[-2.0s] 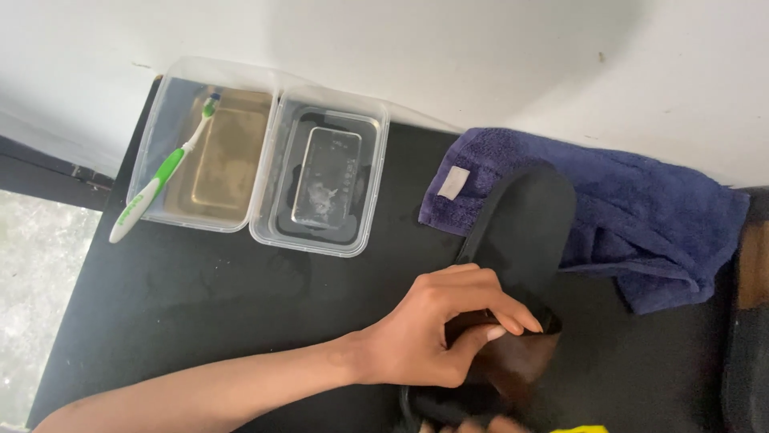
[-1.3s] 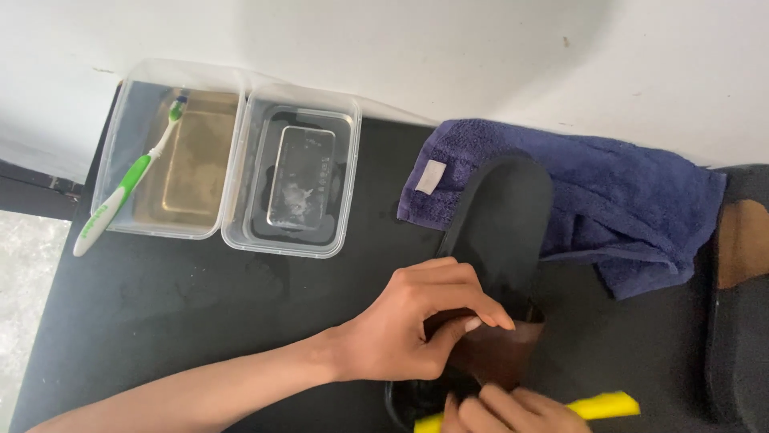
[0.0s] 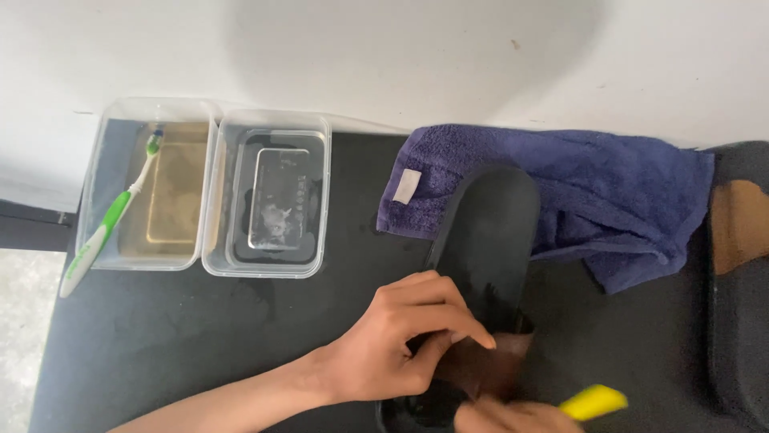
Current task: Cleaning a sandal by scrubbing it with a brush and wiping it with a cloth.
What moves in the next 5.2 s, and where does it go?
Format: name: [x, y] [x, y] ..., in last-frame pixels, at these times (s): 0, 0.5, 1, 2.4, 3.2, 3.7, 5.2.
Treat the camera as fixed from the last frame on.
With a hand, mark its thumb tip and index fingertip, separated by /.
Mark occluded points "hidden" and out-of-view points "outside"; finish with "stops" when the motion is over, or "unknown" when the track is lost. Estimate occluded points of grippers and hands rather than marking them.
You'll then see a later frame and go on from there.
black slide sandal with dark brown strap: [475, 301] [476, 294] [475, 304] [470, 305] [466, 303] [465, 296] [478, 341]
yellow brush: [553, 416] [553, 412] [526, 406] [502, 416] [516, 396] [581, 339] [579, 377]
left hand: [457, 327]/[490, 343] [449, 324]/[489, 343] [444, 330]/[493, 349] [440, 331]/[488, 350] [439, 324]/[483, 347] [452, 329]/[485, 324] [474, 401]/[448, 404]
right hand: [470, 387]/[476, 419] [512, 390]/[525, 401] [445, 407]/outside outside [437, 404]/[465, 417] [502, 366]/[514, 373] [502, 399]/[500, 404]

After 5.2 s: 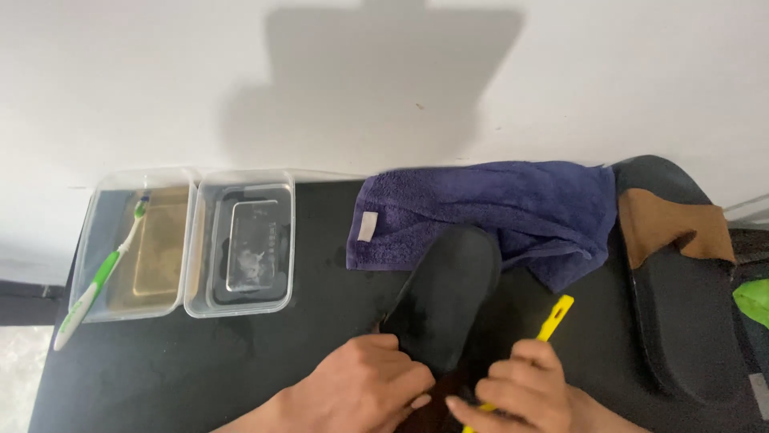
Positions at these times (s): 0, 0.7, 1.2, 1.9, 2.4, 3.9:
black slide sandal with dark brown strap: [430, 343] [441, 352] [430, 342] [411, 336] [408, 338] [404, 336]
yellow brush: [523, 367] [555, 346] [548, 333] [535, 322] [531, 341] [519, 315]
left hand: [430, 396]/[409, 403] [444, 402]/[422, 413] [440, 398]/[409, 409] [424, 393]/[429, 389] [422, 395]/[434, 390] [440, 396]/[438, 390]
right hand: [462, 397]/[461, 402] [502, 407]/[507, 372] [505, 383]/[501, 363] [477, 336]/[492, 346] [476, 374]/[477, 343] [467, 322]/[486, 327]

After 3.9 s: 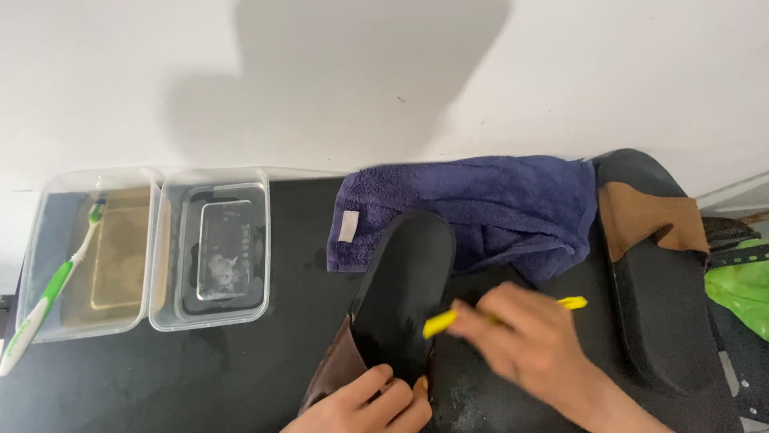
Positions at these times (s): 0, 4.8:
black slide sandal with dark brown strap: [387, 337] [438, 293]
yellow brush: [505, 313] [164, 234]
left hand: [425, 399]/[423, 391] [411, 356]/[398, 374]
right hand: [452, 321]/[472, 326] [114, 290]/[105, 276]

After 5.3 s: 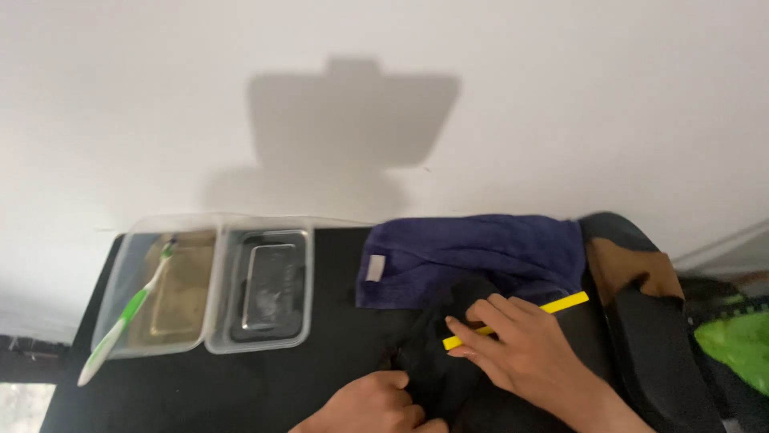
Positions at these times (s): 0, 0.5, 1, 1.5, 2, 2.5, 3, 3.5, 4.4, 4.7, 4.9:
black slide sandal with dark brown strap: [430, 373] [483, 363] [483, 374] [484, 362] [474, 377] [493, 379] [486, 371] [483, 377] [489, 371] [484, 369] [478, 375]
yellow brush: [517, 321] [553, 385] [619, 351] [575, 354] [540, 374] [612, 336] [564, 375] [545, 346] [592, 328] [574, 338] [564, 359]
left hand: [429, 415]/[418, 426] [462, 377]/[448, 391] [461, 380]/[485, 356] [444, 369]/[482, 343] [415, 392]/[476, 320] [493, 431]/[477, 331] [483, 415]/[479, 340] [478, 411]/[469, 330] [471, 402]/[461, 329] [471, 408]/[464, 331] [476, 406]/[468, 333]
right hand: [448, 346]/[449, 324] [494, 406]/[495, 401] [555, 344]/[551, 345] [512, 384]/[517, 391] [486, 379]/[476, 385] [545, 310]/[555, 315] [500, 387]/[494, 401] [481, 345]/[485, 349] [523, 295]/[528, 303] [507, 321]/[508, 310] [508, 349]/[501, 357]

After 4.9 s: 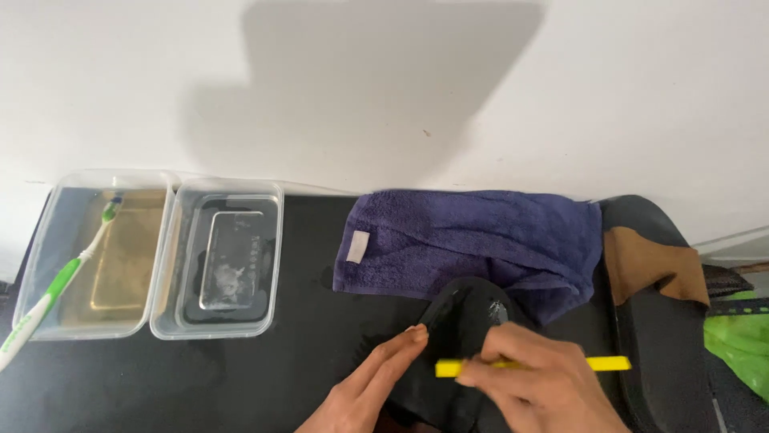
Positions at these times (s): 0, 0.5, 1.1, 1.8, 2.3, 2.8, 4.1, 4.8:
black slide sandal with dark brown strap: [433, 385] [446, 386] [450, 384] [448, 397] [466, 391] [464, 402] [451, 417] [456, 414]
yellow brush: [532, 366] [557, 389] [550, 411] [562, 412] outside [497, 427] [603, 386] [537, 378]
left hand: [424, 424]/[428, 335] [429, 418]/[437, 384] [421, 413]/outside [418, 409]/[383, 431] [420, 416]/outside outside/[412, 416] outside/[437, 353] outside/[444, 393]
right hand: [472, 352]/[465, 360] [473, 377]/[475, 374] [477, 393]/[483, 398] [502, 379]/[514, 395] [435, 429]/outside outside [497, 365]/[511, 379] [471, 358]/[481, 358]

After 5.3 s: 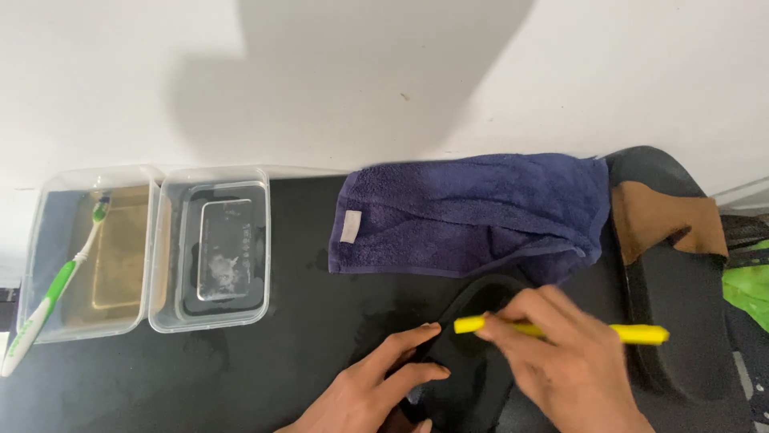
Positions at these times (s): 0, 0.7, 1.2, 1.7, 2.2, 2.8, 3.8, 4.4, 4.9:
black slide sandal with dark brown strap: [463, 387] [456, 386] [459, 385] [463, 390] [455, 399] [403, 361] [409, 368] stops
yellow brush: [561, 330] [567, 339] [613, 329] [587, 330] [608, 289] [535, 330] [553, 312] [601, 316] [567, 316]
left hand: [435, 414]/[446, 374] [432, 413]/[440, 377] [433, 414]/[444, 380] [424, 402]/[447, 379] [414, 409]/[433, 380] [438, 411]/[454, 386] [430, 401]/[455, 391] [426, 401]/[453, 394] [429, 412]/[450, 392]
right hand: [503, 317]/[488, 317] [496, 324]/[488, 323] [525, 307]/[532, 330] [517, 320]/[510, 325] [554, 289]/[556, 273] [467, 341]/[472, 344] [486, 303]/[473, 323] [522, 272]/[508, 295] [478, 305]/[474, 318]

